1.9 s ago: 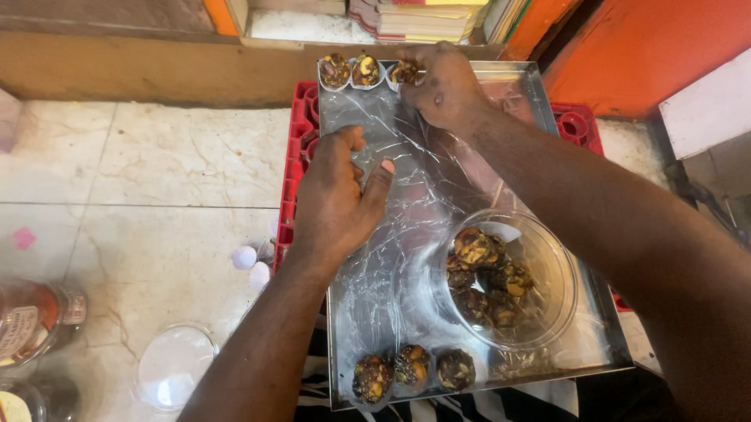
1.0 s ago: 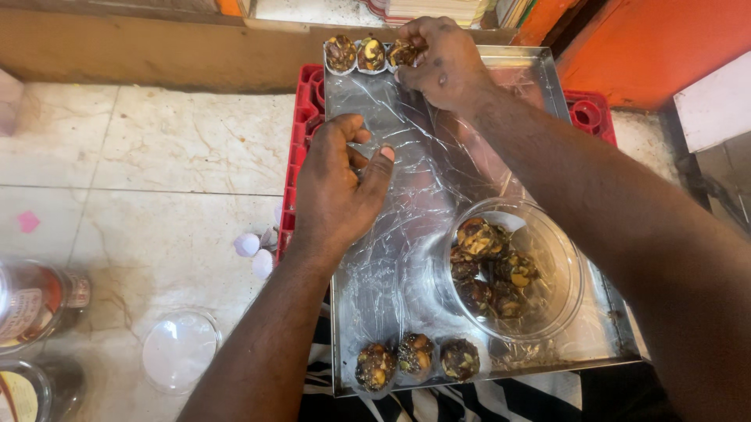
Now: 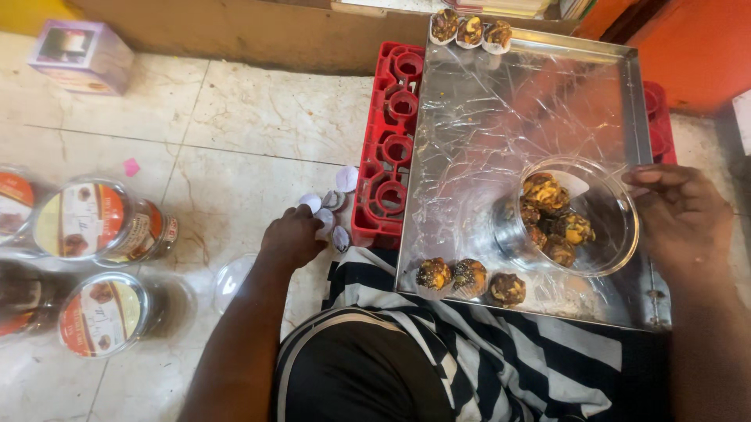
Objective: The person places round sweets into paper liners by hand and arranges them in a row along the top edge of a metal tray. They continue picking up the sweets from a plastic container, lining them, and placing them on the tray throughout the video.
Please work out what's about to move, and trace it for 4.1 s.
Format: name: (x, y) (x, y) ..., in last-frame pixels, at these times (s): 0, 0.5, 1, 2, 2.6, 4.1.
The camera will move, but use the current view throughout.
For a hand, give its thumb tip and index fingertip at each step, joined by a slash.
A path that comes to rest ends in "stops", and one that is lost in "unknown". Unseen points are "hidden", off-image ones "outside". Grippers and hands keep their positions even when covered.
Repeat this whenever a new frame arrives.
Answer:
round brown nut sweet: (574, 229) (574, 229) (574, 229) hidden (576, 235) (711, 199)
white fluted paper liner: (310, 204) (306, 198) (305, 128) (591, 212) (565, 181) (565, 189)
left hand: (324, 248)/(322, 228) (328, 221)/(314, 223) (318, 132)/(308, 131) (607, 222)/(596, 175) (566, 170)/(561, 168) (570, 181)/(562, 172)
right hand: (639, 188)/(644, 181) (644, 190)/(646, 185) (693, 176)/(699, 169) (618, 198)/(623, 185) (587, 243)/(584, 214) outside/(737, 177)

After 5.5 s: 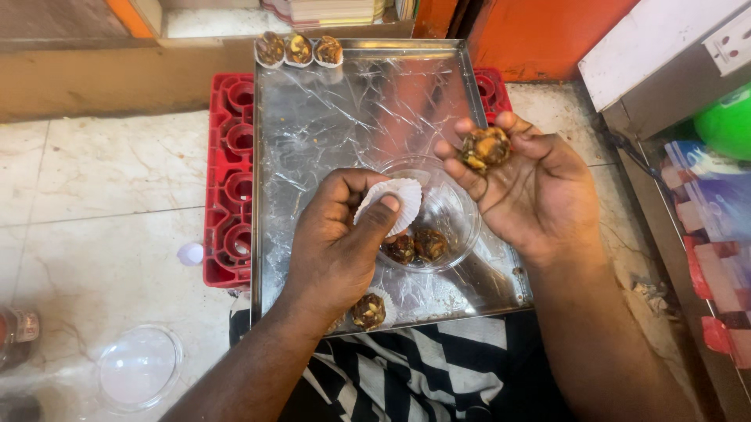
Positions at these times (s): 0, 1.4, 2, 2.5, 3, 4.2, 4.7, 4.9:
round brown nut sweet: (485, 148) (526, 182) (534, 170) (487, 151) (507, 190) (430, 229) (428, 184) (399, 67)
white fluted paper liner: (392, 205) (373, 197) (371, 195) (367, 200) (390, 208) (429, 240) (413, 187) (388, 70)
left hand: (391, 201)/(389, 187) (383, 198)/(370, 163) (383, 195)/(372, 164) (375, 191)/(368, 173) (381, 196)/(380, 162) (370, 211)/(426, 191) (345, 202)/(404, 179) (362, 214)/(373, 168)
right hand: (518, 129)/(507, 135) (562, 103)/(540, 159) (563, 110)/(543, 156) (485, 164)/(477, 124) (538, 127)/(505, 175) (431, 289)/(432, 204) (420, 206)/(413, 164) (394, 85)/(397, 51)

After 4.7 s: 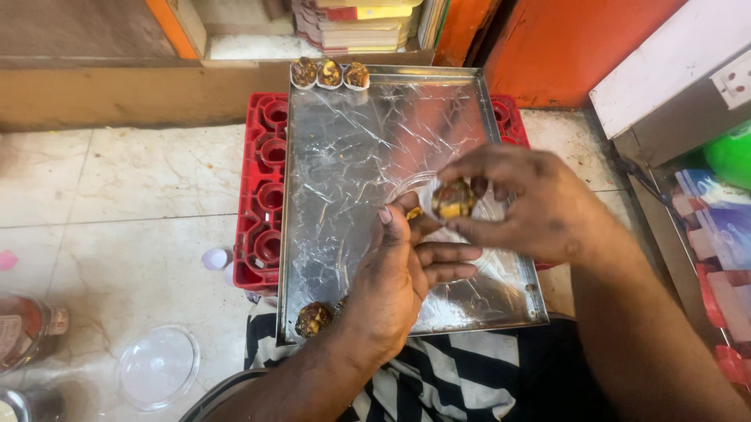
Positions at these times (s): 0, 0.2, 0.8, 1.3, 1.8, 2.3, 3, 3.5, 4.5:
round brown nut sweet: (453, 198) (426, 91) (381, 71) stops
white fluted paper liner: (439, 200) (416, 93) (379, 77) stops
white fluted paper liner: (216, 258) (216, 258) (216, 258) (216, 258) (216, 258) (216, 258) (221, 259) (224, 260) (436, 240)
left hand: (380, 211)/(429, 193) (397, 221)/(402, 181) (467, 253)/(450, 214) (472, 279)/(454, 215) (466, 291)/(457, 220) (158, 136)/(142, 127) (208, 258)/(208, 259) (223, 254)/(211, 257) (450, 256)/(433, 230)
right hand: (445, 218)/(439, 179) (421, 107)/(425, 76) (378, 86)/(386, 53) (375, 86)/(388, 54) (376, 89)/(384, 46) (448, 130)/(458, 90) (502, 194)/(508, 177) (501, 188)/(505, 178) (463, 267)/(457, 233)

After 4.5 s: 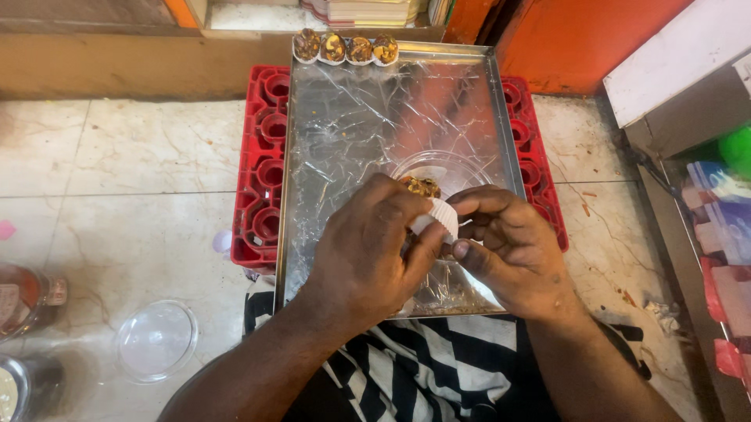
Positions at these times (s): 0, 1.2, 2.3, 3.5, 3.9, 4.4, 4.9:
round brown nut sweet: (415, 189) (412, 196) (511, 145) (538, 159) (545, 171) (537, 162) (535, 175)
white fluted paper liner: (437, 219) (376, 195) (407, 183) (410, 193) (408, 192) (433, 194) (443, 199)
left hand: (450, 235)/(434, 208) (378, 182)/(371, 169) (419, 176)/(412, 151) (413, 181)/(414, 164) (414, 182)/(414, 163) (430, 200)/(418, 168) (431, 187)/(437, 171)
right hand: (463, 247)/(458, 213) (402, 220)/(413, 174) (544, 127)/(508, 130) (585, 122)/(543, 139) (569, 118)/(555, 154) (556, 142)/(538, 128) (548, 133)/(540, 154)

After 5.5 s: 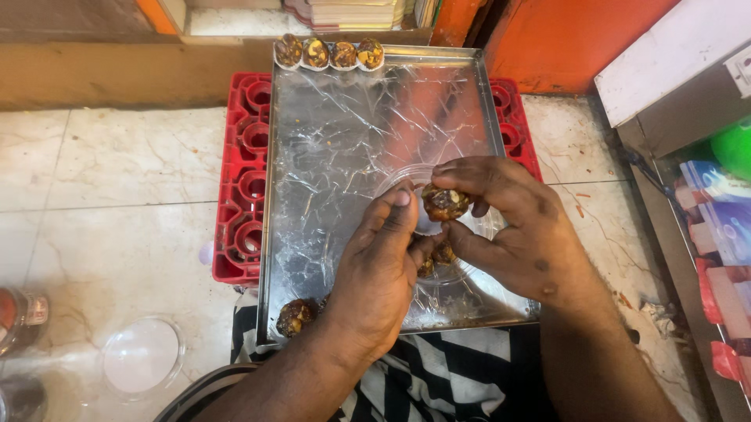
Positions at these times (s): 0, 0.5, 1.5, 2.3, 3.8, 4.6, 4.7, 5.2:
round brown nut sweet: (445, 202) (428, 212) (414, 64) (395, 54) stops
white fluted paper liner: (427, 215) (428, 224) (409, 73) (396, 64) stops
left hand: (399, 198)/(423, 187) (394, 197)/(425, 186) (447, 238)/(426, 197) (453, 243)/(430, 197) (129, 132)/(116, 120) (221, 255)/(216, 250) (218, 252)/(219, 248) (223, 244)/(219, 247)
right hand: (446, 230)/(441, 182) (429, 256)/(429, 185) (413, 84)/(421, 54) (408, 79)/(411, 36) (452, 75)/(463, 57) (517, 151)/(517, 150) (516, 152)/(516, 146) (500, 185)/(502, 179)

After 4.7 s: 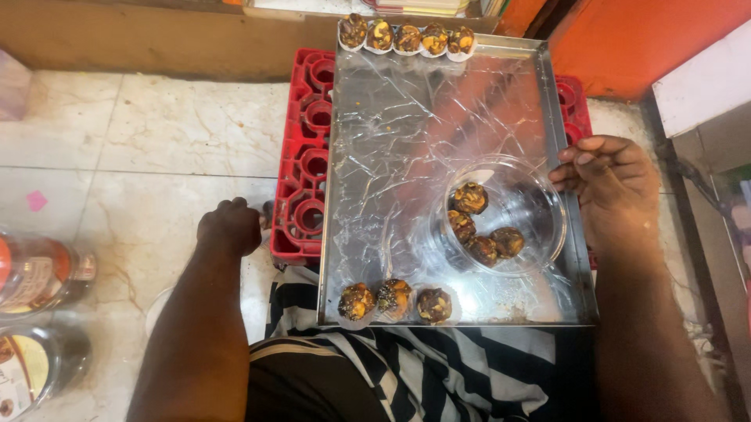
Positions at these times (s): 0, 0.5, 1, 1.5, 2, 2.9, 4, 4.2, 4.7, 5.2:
round brown nut sweet: (469, 198) (469, 198) (469, 198) (463, 193) (487, 210) (599, 161) (629, 166) (635, 177) (610, 141) (623, 169)
white fluted paper liner: hidden hidden hidden (298, 134) (428, 180) (451, 191) (454, 209) (455, 206) (432, 208) (430, 211)
left hand: (255, 228)/(255, 225) (260, 221)/(255, 223) (250, 183)/(240, 182) (310, 142)/(298, 156) (449, 188)/(415, 198) (432, 183)/(449, 197) (444, 201)/(443, 199) (449, 208)/(439, 196) (432, 201)/(413, 157) (432, 203)/(415, 169)
right hand: (587, 152)/(588, 145) (587, 185)/(589, 179) (518, 191)/(517, 177) (478, 223)/(452, 179) (491, 232)/(488, 188) (630, 107)/(618, 139) (677, 110)/(639, 120) (688, 110)/(659, 150) (640, 115)/(629, 130) (658, 121)/(626, 145)

